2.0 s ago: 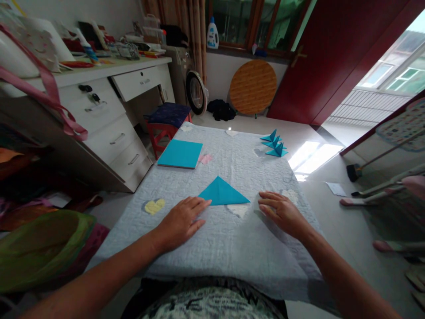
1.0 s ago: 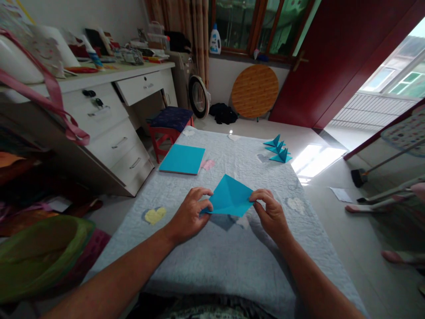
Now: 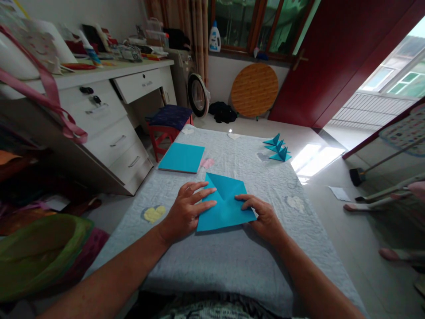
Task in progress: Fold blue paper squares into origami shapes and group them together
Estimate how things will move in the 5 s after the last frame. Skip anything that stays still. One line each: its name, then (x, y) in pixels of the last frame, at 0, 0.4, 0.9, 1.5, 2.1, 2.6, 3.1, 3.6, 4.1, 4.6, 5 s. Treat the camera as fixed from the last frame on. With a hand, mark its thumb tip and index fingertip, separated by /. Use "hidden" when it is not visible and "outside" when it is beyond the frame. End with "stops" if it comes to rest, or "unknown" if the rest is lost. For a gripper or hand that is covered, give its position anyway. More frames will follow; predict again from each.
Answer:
left hand: (204, 207)/(216, 206) (213, 222)/(216, 217) (211, 202)/(210, 188) (210, 200)/(214, 198) (205, 202)/(211, 198) (204, 203)/(211, 197) (204, 203)/(211, 196) stops
right hand: (244, 215)/(242, 213) (244, 214)/(239, 213) (244, 203)/(243, 198) (242, 206)/(236, 204) stops

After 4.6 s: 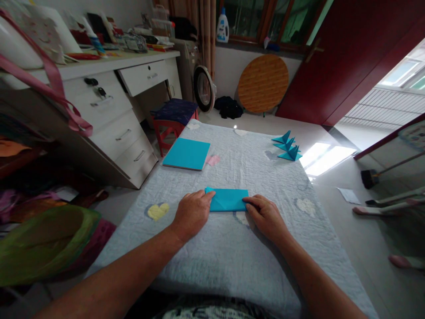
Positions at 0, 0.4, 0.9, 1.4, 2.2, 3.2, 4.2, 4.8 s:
blue origami paper sheet: (227, 200) (227, 201) (228, 200) (227, 200) (227, 199) (226, 200) (227, 201) (221, 194)
left hand: (209, 199)/(214, 194) (209, 200)/(213, 194) (211, 200)/(216, 197) (225, 230)/(230, 205) (227, 237)/(227, 207) (210, 237)/(207, 213) (209, 207)/(205, 191) (217, 215)/(221, 218)
right hand: (248, 204)/(240, 202) (247, 204)/(240, 202) (247, 204)/(241, 202) (247, 204)/(241, 201) (230, 223)/(225, 210) (235, 238)/(234, 213) (248, 207)/(249, 183) (249, 213)/(245, 195)

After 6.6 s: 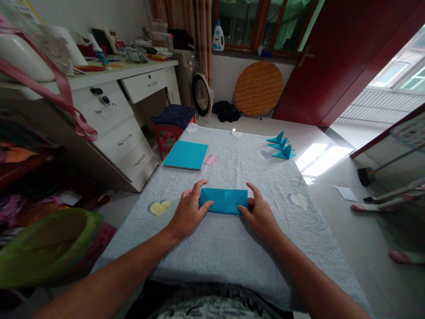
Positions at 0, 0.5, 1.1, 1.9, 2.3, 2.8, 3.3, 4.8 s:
left hand: (210, 201)/(208, 182) (206, 213)/(216, 213) (210, 212)/(212, 211) (209, 202)/(214, 199) (210, 198)/(214, 196) (211, 200)/(215, 195) (209, 200)/(214, 195) (216, 207)/(228, 201)
right hand: (241, 207)/(245, 185) (252, 209)/(247, 210) (246, 214)/(242, 211) (244, 199)/(245, 194) (242, 203)/(240, 202) stops

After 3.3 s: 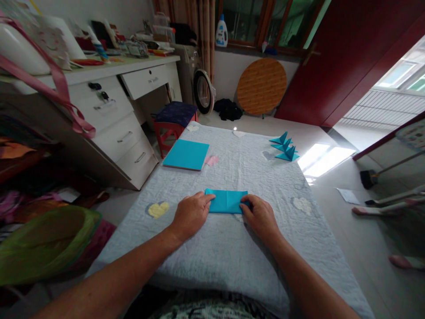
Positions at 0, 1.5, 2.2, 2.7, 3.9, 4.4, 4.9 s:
left hand: (209, 202)/(214, 197) (216, 210)/(228, 203) (217, 212)/(227, 205) (227, 227)/(229, 207) (223, 241)/(217, 214) (214, 236)/(209, 219) (209, 227)/(205, 224)
right hand: (242, 205)/(240, 202) (243, 204)/(240, 203) (245, 202)/(240, 203) (245, 201)/(239, 202) (222, 228)/(217, 211) (237, 234)/(231, 214) (259, 223)/(254, 213)

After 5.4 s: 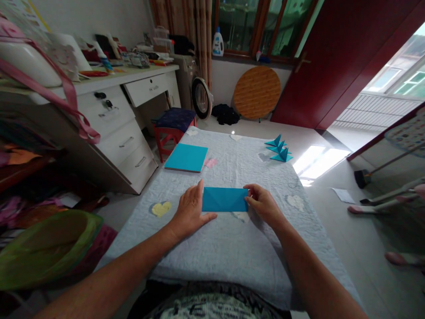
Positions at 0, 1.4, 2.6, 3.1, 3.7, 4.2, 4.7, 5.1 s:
blue origami paper sheet: (225, 199) (225, 188) (223, 191) stops
left hand: (213, 213)/(204, 180) (222, 199)/(220, 178) (219, 201)/(218, 179) (219, 212)/(228, 209) (217, 211)/(221, 209) (217, 202)/(215, 203) (213, 197)/(210, 200) (213, 197)/(208, 199)
right hand: (246, 198)/(243, 190) (247, 199)/(241, 193) (247, 200)/(239, 197) (242, 204)/(237, 205) (235, 210)/(232, 213) (244, 207)/(241, 209) (244, 205)/(242, 210) (242, 203)/(243, 210)

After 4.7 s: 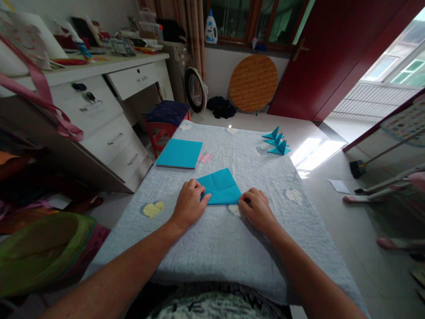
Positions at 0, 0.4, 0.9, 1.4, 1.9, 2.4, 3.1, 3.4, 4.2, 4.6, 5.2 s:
left hand: (209, 194)/(205, 197) (209, 194)/(203, 196) (208, 192)/(203, 196) (206, 192)/(202, 193) (209, 194)/(213, 198) (224, 226)/(225, 200) (227, 232)/(225, 202) (226, 231)/(225, 202) (227, 231)/(227, 203) (228, 229)/(227, 204) (205, 229)/(203, 206)
right hand: (241, 201)/(240, 206) (239, 199)/(240, 206) (239, 200)/(240, 206) (239, 200)/(240, 206) (239, 200)/(240, 206) (239, 200)/(240, 205) (239, 200)/(241, 205) (240, 200)/(242, 205) (257, 204)/(250, 205) (232, 227)/(222, 204) (212, 224)/(211, 204)

